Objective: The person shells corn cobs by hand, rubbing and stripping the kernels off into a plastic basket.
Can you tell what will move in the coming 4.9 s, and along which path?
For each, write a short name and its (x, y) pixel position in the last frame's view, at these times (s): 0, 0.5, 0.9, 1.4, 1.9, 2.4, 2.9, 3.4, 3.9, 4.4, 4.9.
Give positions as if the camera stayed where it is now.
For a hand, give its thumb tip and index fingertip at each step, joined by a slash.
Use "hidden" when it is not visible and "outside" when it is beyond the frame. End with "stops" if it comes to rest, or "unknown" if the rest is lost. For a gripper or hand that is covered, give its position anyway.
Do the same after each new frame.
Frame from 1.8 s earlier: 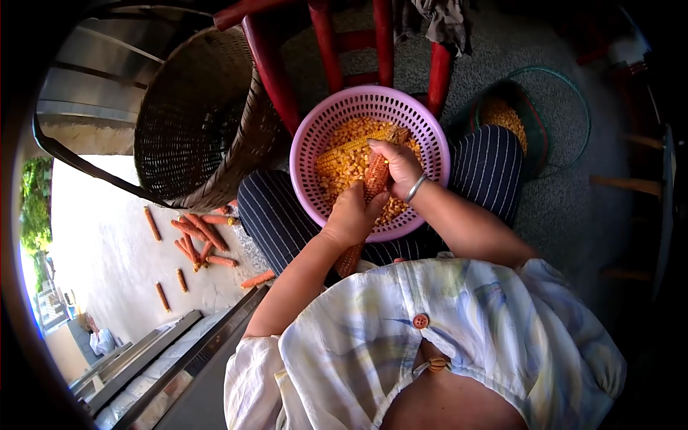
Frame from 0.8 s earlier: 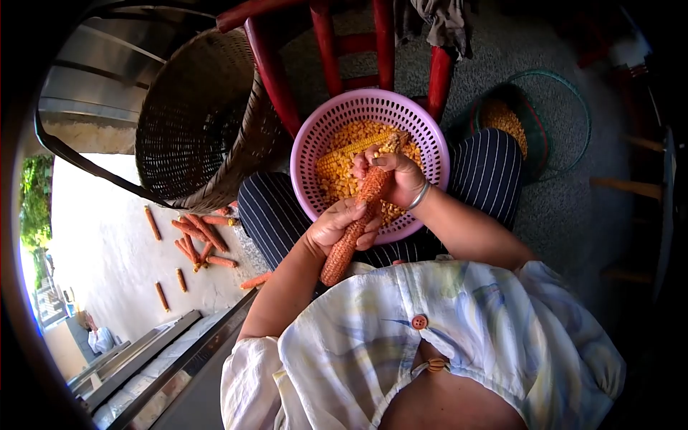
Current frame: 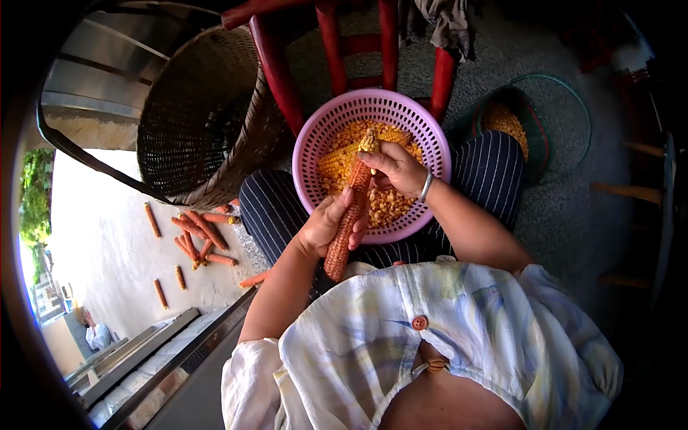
reddish shelled corn cob: (351, 207) (355, 207) (352, 205) (346, 199) (372, 200) (262, 222) (197, 225) stops
full yellow ear of corn: (348, 154) (348, 154) (348, 154) (348, 154) (348, 154) (348, 154) (348, 154) (316, 179) (281, 207) (208, 295) (194, 263)
left hand: (347, 186)/(367, 206) (344, 187)/(369, 209) (341, 185)/(372, 203) (329, 182)/(359, 205) (332, 198)/(362, 226) (207, 238)/(219, 232) (231, 206)/(240, 199) (330, 194)/(333, 188) (331, 183)/(332, 181) (352, 203)/(358, 168) (311, 202)/(315, 160)
right hand: (364, 155)/(359, 164) (369, 150)/(363, 164) (383, 147)/(372, 162) (372, 154)/(370, 160) (371, 160)/(362, 157) (374, 158)/(368, 144) (378, 169)/(372, 149) (392, 161)/(388, 139) (390, 173)/(389, 139) (428, 167)/(422, 133) (382, 145)/(364, 165)

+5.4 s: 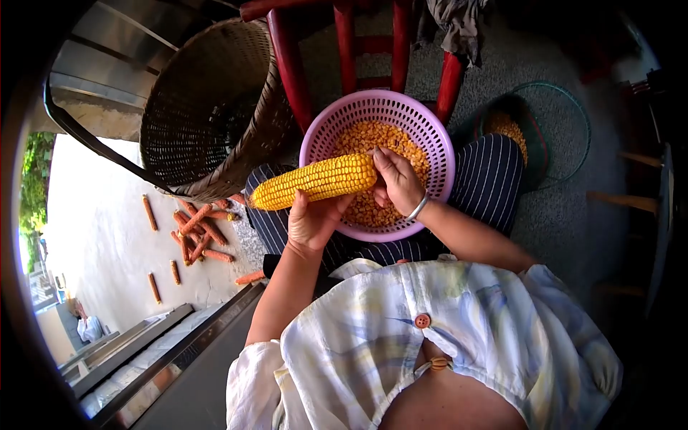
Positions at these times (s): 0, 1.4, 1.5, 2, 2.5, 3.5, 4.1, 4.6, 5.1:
full yellow ear of corn: (314, 182) (325, 184) (325, 184) (323, 186) (321, 179) (324, 175) stops
left hand: (303, 193)/(325, 163) (318, 201)/(324, 162) (320, 203)/(323, 164) (318, 204)/(321, 165) (313, 196)/(317, 162) (313, 176)/(328, 159) (310, 167)/(332, 156) (308, 163)/(331, 157) (312, 161)/(331, 155)
right hand: (379, 152)/(365, 164) (379, 156)/(363, 179) (381, 159)/(363, 177) (384, 157)/(361, 172) (384, 155)/(363, 172) (378, 152)/(365, 167) (385, 148)/(371, 167) (380, 152)/(369, 167) (377, 156)/(368, 174)

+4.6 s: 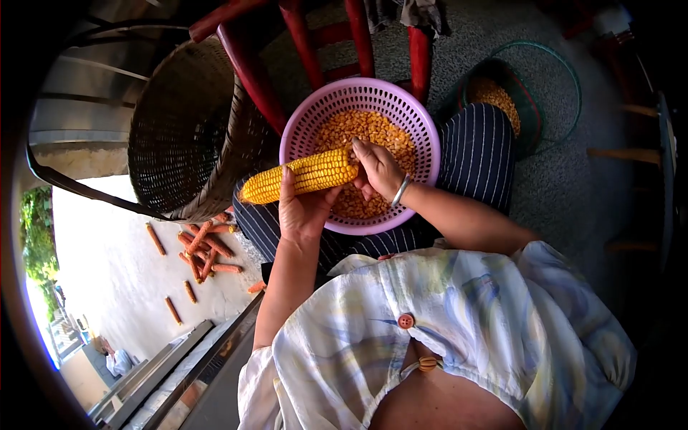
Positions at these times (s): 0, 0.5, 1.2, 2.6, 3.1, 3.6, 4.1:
left hand: (284, 169)/(309, 157) (288, 166)/(308, 155) (289, 172)/(308, 161) (294, 173)/(306, 163) (300, 174)/(311, 165) unknown
right hand: (355, 143)/(348, 160) (353, 148)/(348, 168) (348, 153)/(345, 168) (348, 157)/(339, 153) (356, 143)/(350, 162) (355, 141)/(347, 151) (352, 148)/(350, 161)

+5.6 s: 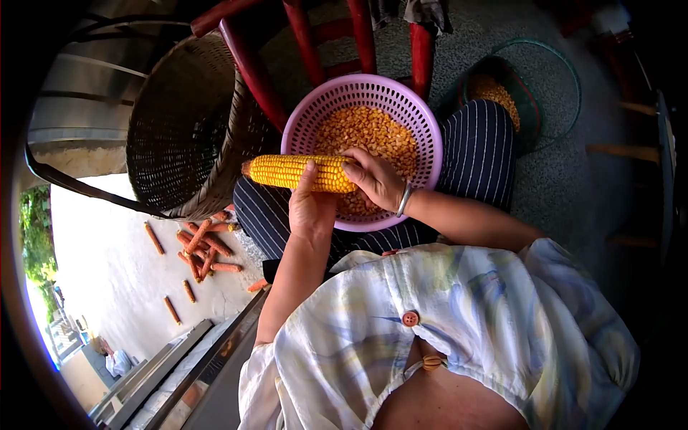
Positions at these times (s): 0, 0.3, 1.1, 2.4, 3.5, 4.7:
right hand: (346, 165)/(346, 169) (350, 155)/(349, 164) (352, 149)/(349, 162) (352, 149)/(352, 165) (350, 145)/(350, 158) (353, 143)/(354, 152)

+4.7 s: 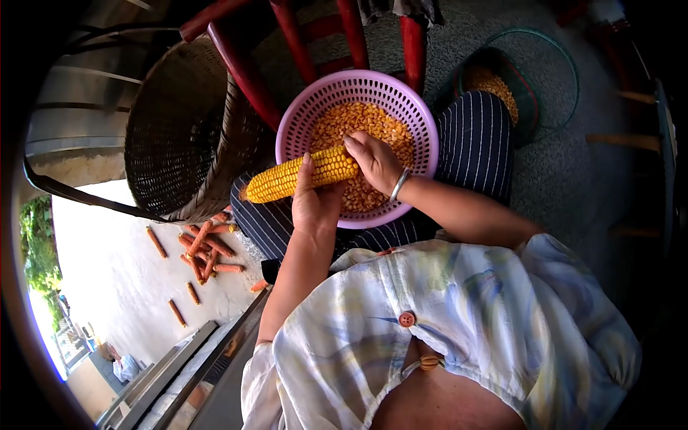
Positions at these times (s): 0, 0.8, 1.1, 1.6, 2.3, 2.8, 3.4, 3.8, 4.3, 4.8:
full yellow ear of corn: (301, 174) (302, 176) (303, 175) (303, 172) (306, 176) (309, 175) (311, 174) (312, 175) (326, 185) (340, 193)
left hand: (307, 158)/(314, 151) (306, 159)/(318, 151) (304, 158)/(317, 152) (304, 159)/(321, 149) (315, 163)/(328, 156) (312, 161)/(326, 153) (314, 157)/(331, 149) (317, 164)/(331, 156) (348, 187)/(376, 192) (356, 212)/(334, 173)
right hand: (346, 140)/(348, 149) (347, 142)/(354, 150) (346, 139)/(353, 152) (342, 146)/(350, 155) (345, 139)/(354, 151) (344, 144)/(352, 157) (341, 144)/(349, 148) (346, 133)/(352, 148) (349, 133)/(359, 147) (354, 117)/(359, 149)

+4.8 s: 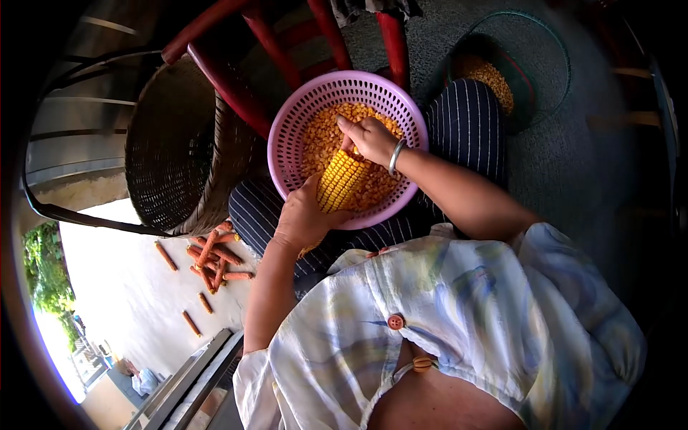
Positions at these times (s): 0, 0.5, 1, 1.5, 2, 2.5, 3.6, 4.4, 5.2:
full yellow ear of corn: (331, 196) (335, 208) (336, 207) (340, 205) (340, 205) (348, 202) (342, 199) (344, 201) (348, 202)
left hand: (348, 213)/(324, 176) (354, 220)/(344, 196) (355, 222)/(339, 193) (360, 218)/(335, 190) (362, 215)/(332, 187) (364, 217)/(334, 187) (358, 213)/(326, 178) (363, 212)/(338, 181) (364, 208)/(343, 181)
right hand: (337, 119)/(347, 150) (327, 132)/(343, 153) (325, 140)/(346, 155) (328, 133)/(350, 150) (325, 146)/(342, 152) (323, 149)/(350, 152) (329, 141)/(342, 151) (331, 117)/(339, 147) (324, 135)/(339, 153)

